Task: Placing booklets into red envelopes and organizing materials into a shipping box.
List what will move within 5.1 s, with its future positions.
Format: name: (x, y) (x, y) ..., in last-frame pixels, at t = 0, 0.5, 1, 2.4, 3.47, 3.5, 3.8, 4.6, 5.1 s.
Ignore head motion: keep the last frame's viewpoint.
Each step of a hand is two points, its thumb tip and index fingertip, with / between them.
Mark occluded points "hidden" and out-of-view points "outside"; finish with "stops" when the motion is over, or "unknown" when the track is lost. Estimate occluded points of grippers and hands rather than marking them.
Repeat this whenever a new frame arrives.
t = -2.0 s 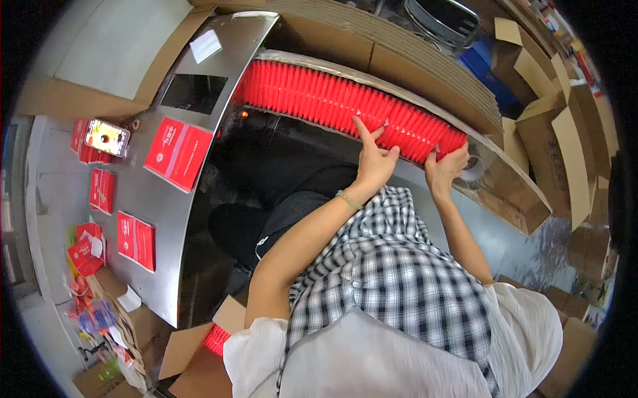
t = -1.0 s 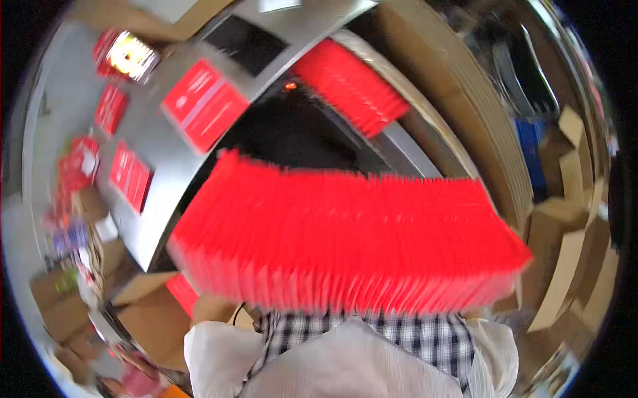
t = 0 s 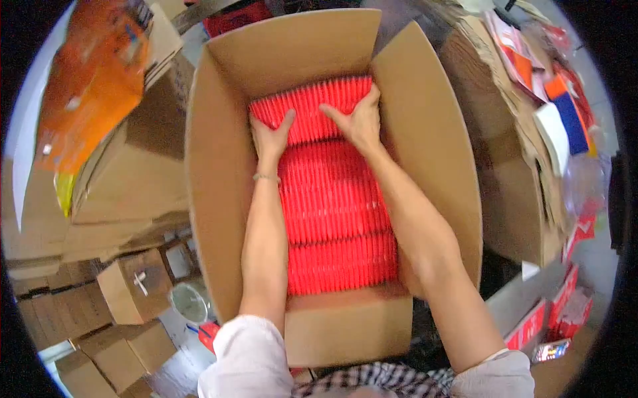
long bundle of red packets: (311, 107) (319, 129) stops
left hand: (286, 115)/(243, 112) (378, 93)/(362, 76) outside unknown
right hand: (313, 109)/(365, 83) (339, 243)/(346, 221) outside outside outside outside outside outside outside

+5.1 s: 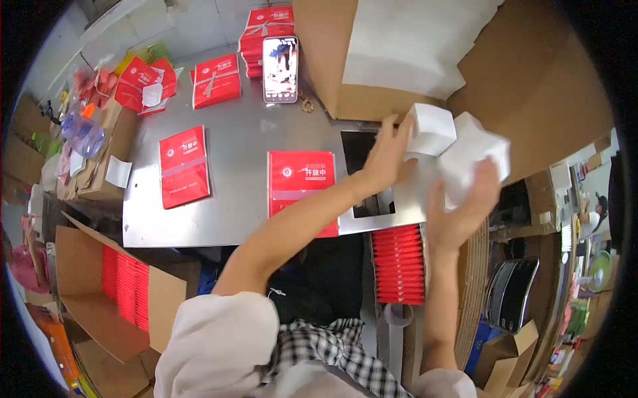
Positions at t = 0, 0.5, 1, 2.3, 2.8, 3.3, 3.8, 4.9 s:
stack of white folded sheets: (473, 164) (428, 168) (424, 169) (413, 172) (415, 165) (426, 165) (427, 177) (427, 177)
pile of red printed envelopes: (302, 189) (320, 195) (319, 188) (326, 186) (324, 216) (333, 196) (324, 195) (329, 207)
left hand: (407, 156)/(405, 115) (305, 196)/(308, 178) (312, 192)/(311, 178) (325, 215)/(322, 177) (345, 205)/(342, 168) (317, 199)/(320, 183) (306, 189)/(310, 182) (331, 220)/(324, 190)
right hand: (442, 171)/(476, 149) (429, 175)/(430, 162) (432, 171)/(436, 158) (418, 149)/(427, 132) (403, 173)/(410, 160) (418, 170)/(422, 161) (344, 207)/(329, 189) (373, 197)/(376, 190)

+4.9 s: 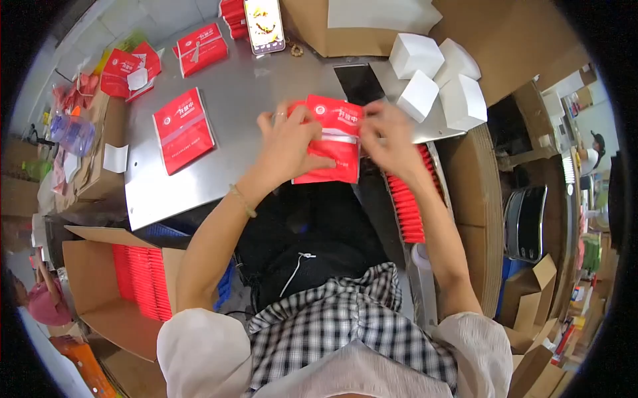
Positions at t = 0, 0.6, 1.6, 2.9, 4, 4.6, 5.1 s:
stack of white folded sheets: (418, 97) (404, 91) (410, 100) stops
pile of red printed envelopes: (326, 147) (315, 146) (323, 129) (324, 136) (321, 130) (320, 130) (303, 128)
left hand: (331, 156)/(318, 127) (363, 132)/(355, 118) (325, 151)/(315, 127) (328, 160)/(313, 122) (304, 133)/(306, 128) (384, 205)/(393, 183) (332, 159)/(322, 137)
right hand: (368, 127)/(369, 120) (406, 95)/(408, 87) (411, 99)/(413, 96) (308, 92)/(312, 82) (340, 149)/(328, 130) (340, 99)/(346, 94) (413, 106)/(414, 99)

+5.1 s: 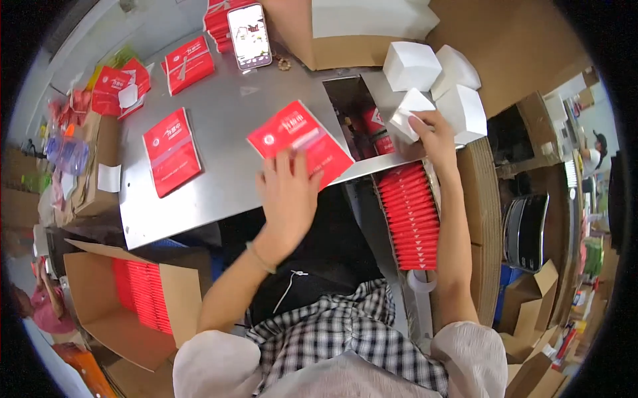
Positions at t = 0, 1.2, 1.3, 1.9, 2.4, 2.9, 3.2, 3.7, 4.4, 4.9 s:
stack of white folded sheets: (410, 114) (411, 114) (411, 115) (414, 116) (414, 116) (414, 114) (420, 123) (407, 123) (320, 149) hidden
pile of red printed envelopes: (300, 145) (319, 151) (311, 152) (320, 142) (322, 143) (321, 139) (325, 147) (317, 154) (321, 144) (319, 145)
left hand: (328, 178)/(318, 155) (322, 159)/(320, 133) (294, 155)/(295, 136) (312, 177)/(318, 161) (314, 176)/(308, 142) (321, 171)/(316, 135) (315, 183)/(310, 144) (358, 145)/(352, 119) (317, 180)/(320, 168) (399, 221)/(408, 191)
right hand: (414, 121)/(415, 113) (416, 117)/(417, 103) (397, 121)/(397, 101) (391, 136)/(383, 123) (445, 107)/(450, 90) (418, 120)/(417, 113) (363, 113)/(368, 98) (390, 125)/(399, 115) (331, 162)/(316, 140) (399, 67)/(410, 52)

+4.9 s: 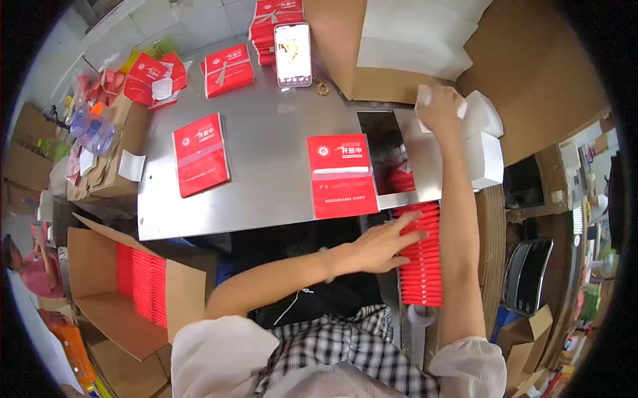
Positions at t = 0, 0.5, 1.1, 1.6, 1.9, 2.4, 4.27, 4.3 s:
stack of white folded sheets: (439, 107) (435, 128) (440, 133) (440, 133) (440, 133) (440, 133) (448, 139) (446, 136)
pile of red printed envelopes: (200, 154) (200, 154) (200, 154) (200, 154) (200, 154) (200, 154) (306, 170) (312, 170)
white folded sheet: hidden hidden hidden (367, 100) (351, 122) (348, 159) hidden hidden
left hand: (407, 252)/(419, 224) (351, 203)/(353, 186) (333, 205)/(329, 169) (339, 203)/(330, 174) (342, 200)/(338, 169) (336, 209)/(338, 166) (297, 177)/(295, 160) (308, 178)/(305, 160)
right hand: (424, 102)/(437, 87) (440, 132)/(444, 125) (361, 162)/(362, 158) (379, 122)/(380, 110) (367, 131)/(368, 120) (364, 173)/(361, 168) (421, 143)/(435, 126) (424, 141)/(435, 125)

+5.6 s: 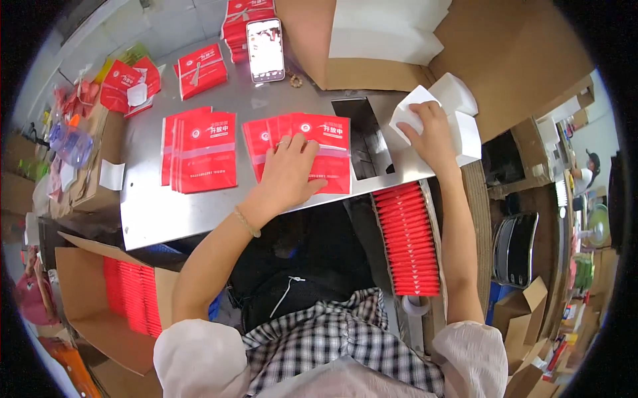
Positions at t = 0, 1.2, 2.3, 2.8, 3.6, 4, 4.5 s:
pile of red printed envelopes: (302, 154) (295, 156) (301, 162) (294, 160) (295, 159) (297, 164) (285, 164)
left hand: (320, 179)/(313, 150) (342, 167)/(338, 139) (301, 152)/(302, 144) (307, 144)/(307, 133) (322, 165)/(312, 137) (318, 180)/(310, 144) (302, 162)/(303, 147)
right hand: (411, 115)/(414, 107) (416, 113)/(417, 109) (350, 162)/(327, 146) (345, 165)/(322, 148) (403, 97)/(407, 83) (369, 132)/(367, 128) (393, 116)/(398, 101)

